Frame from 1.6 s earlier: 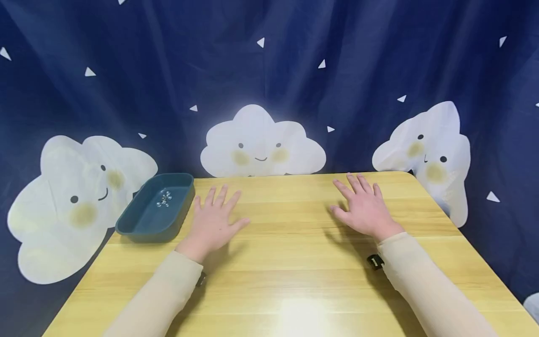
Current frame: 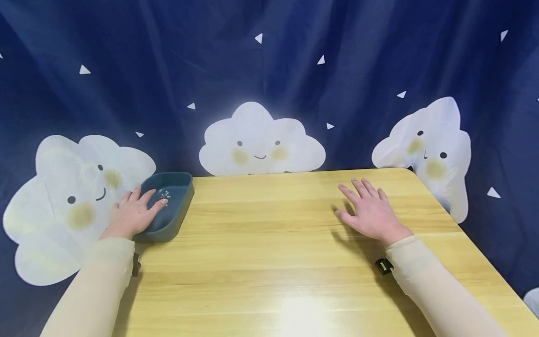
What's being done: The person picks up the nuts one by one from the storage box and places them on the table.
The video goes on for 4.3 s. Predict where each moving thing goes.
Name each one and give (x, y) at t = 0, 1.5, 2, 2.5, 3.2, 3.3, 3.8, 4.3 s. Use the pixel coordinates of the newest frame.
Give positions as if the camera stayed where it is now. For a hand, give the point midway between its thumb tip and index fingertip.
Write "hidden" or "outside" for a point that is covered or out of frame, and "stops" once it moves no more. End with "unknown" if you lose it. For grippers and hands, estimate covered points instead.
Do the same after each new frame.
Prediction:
dark teal plastic storage box: (159, 206) (181, 208) (205, 210) (236, 218) (274, 231) (278, 234) (283, 236) (289, 235)
left hand: (156, 195) (176, 209) (199, 213) (225, 223) (250, 259) (252, 263) (257, 271) (262, 276)

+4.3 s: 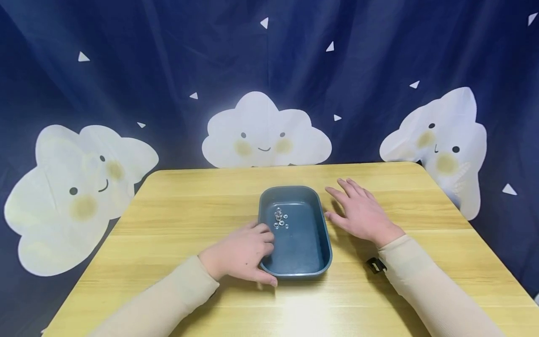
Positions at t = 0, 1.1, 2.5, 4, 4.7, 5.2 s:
right hand: (326, 201) (309, 195) (273, 216) (277, 224) (277, 217) (277, 207)

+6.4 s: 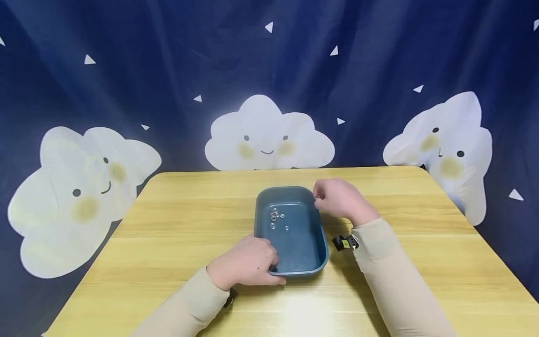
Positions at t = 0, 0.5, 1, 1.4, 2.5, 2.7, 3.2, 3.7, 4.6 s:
right hand: (317, 200) (326, 204) (328, 210) (328, 208) (312, 198) (304, 200) (289, 203) (278, 208) (272, 227)

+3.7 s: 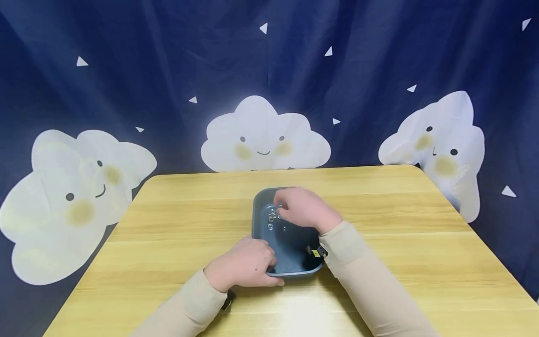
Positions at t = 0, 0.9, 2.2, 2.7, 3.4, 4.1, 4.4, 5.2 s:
right hand: (275, 209) (270, 228) (278, 235) (279, 232) (285, 221) (287, 217) (290, 214) (308, 207)

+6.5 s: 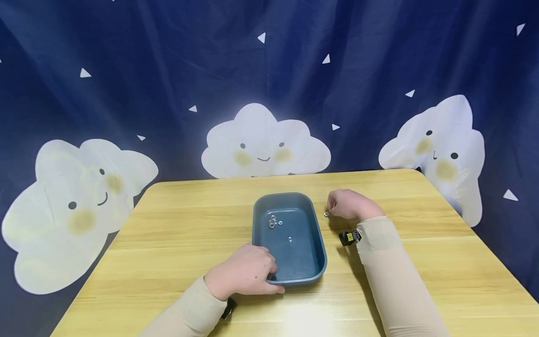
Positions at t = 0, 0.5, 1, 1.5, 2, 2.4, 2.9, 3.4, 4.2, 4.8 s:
right hand: (333, 210) (333, 212) (332, 214) (328, 209) (321, 203) (311, 203) (295, 211) (281, 217) (285, 232) (291, 237)

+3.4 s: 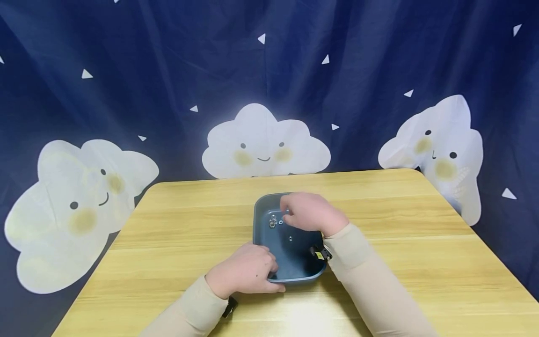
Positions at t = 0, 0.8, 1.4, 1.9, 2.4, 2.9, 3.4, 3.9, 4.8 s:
right hand: (282, 216) (285, 231) (291, 236) (293, 238) (291, 241) (291, 241) (291, 237) (288, 233) (297, 224)

